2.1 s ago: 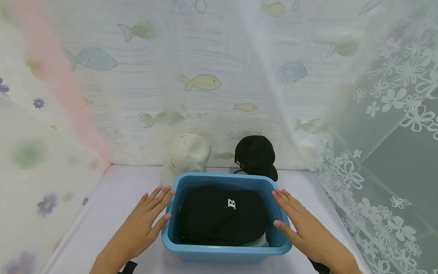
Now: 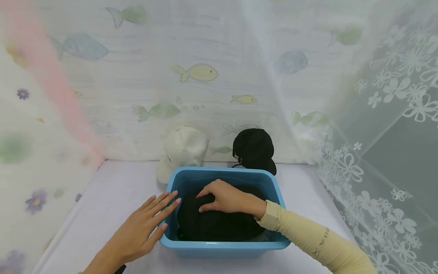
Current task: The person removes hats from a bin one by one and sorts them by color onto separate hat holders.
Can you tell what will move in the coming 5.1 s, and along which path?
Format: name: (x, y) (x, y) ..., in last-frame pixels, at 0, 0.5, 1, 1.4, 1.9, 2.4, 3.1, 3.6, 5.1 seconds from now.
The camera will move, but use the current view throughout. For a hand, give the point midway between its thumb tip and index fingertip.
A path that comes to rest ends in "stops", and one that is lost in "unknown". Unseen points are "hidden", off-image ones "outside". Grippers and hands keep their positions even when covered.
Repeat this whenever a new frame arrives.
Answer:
black cap with white letter logo: (219, 215) (221, 215) (222, 214) (223, 212) (223, 207) (224, 203) (230, 195) (234, 164) (257, 144)
right hand: (195, 206) (200, 202) (205, 197) (211, 191) (218, 185) (222, 177) (231, 164) (245, 138) (262, 122)

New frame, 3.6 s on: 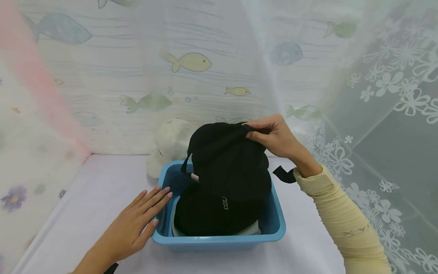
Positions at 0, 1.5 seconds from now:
black cap with white letter logo: (230, 159) (251, 138)
right hand: (241, 132) (256, 116)

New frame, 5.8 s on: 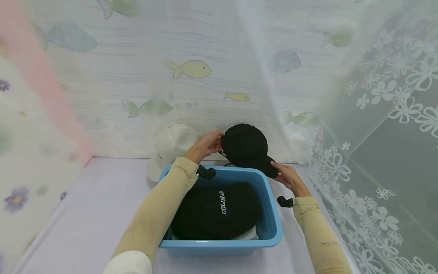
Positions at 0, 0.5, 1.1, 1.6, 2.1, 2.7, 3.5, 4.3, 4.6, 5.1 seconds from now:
left hand: (223, 136) (228, 133) (223, 137) (223, 137) (224, 138) (220, 136) (220, 142) (177, 203) (169, 212) (166, 212)
right hand: (270, 164) (269, 162) (271, 156) (269, 158) (267, 159) (276, 151) (268, 153) (216, 190) (200, 190) (186, 196)

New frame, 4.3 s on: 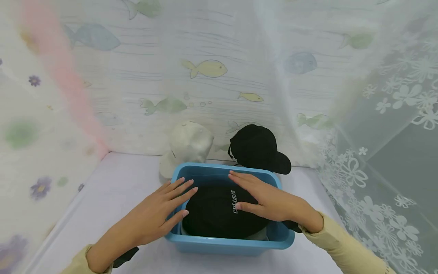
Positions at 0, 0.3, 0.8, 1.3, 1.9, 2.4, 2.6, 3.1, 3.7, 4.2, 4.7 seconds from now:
black cap with white COLORADO lettering: (226, 212) (226, 212) (226, 212) (225, 217) (227, 216) (229, 214) (231, 212) (231, 211) (235, 202) (239, 183) (247, 161)
left hand: (191, 200) (183, 209) (180, 209) stops
right hand: (230, 190) (214, 188) (200, 194) (195, 206) (204, 208) (215, 202) (222, 200) (228, 197) (243, 188) (252, 172) (262, 151)

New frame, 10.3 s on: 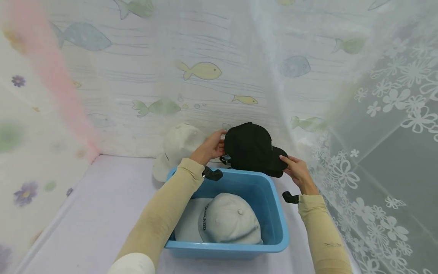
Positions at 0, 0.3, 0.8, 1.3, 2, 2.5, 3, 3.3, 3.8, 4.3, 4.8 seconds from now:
left hand: (228, 136) (229, 131) (229, 141) (230, 143) (226, 142) (233, 137) (228, 157) (228, 169) (237, 182) (241, 197) (237, 209)
right hand: (282, 156) (280, 156) (277, 160) (276, 162) (280, 159) (280, 157) (269, 182) (256, 208) (254, 225) (259, 226) (259, 225)

